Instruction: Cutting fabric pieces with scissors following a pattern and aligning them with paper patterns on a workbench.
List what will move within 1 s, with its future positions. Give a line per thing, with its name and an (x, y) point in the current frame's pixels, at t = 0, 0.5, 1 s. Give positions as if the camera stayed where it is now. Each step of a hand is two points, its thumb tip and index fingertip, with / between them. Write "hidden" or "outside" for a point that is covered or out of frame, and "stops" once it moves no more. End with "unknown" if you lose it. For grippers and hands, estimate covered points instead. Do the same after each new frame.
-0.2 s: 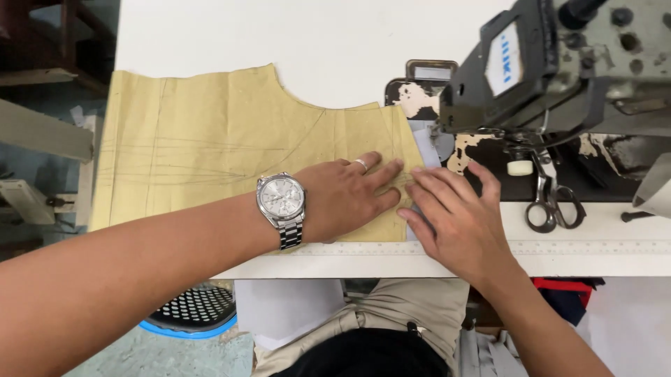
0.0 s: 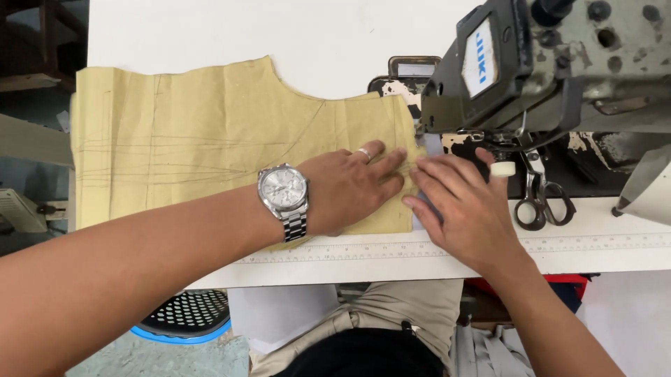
yellow paper pattern: (243, 154) (254, 149) (235, 180)
pale lavender fabric piece: (426, 180) (442, 187) (401, 200)
left hand: (348, 196)/(391, 181) (346, 188)/(394, 172) (315, 220)/(362, 198)
right hand: (406, 198)/(414, 174) (437, 157)/(439, 143) (431, 169)/(404, 133)

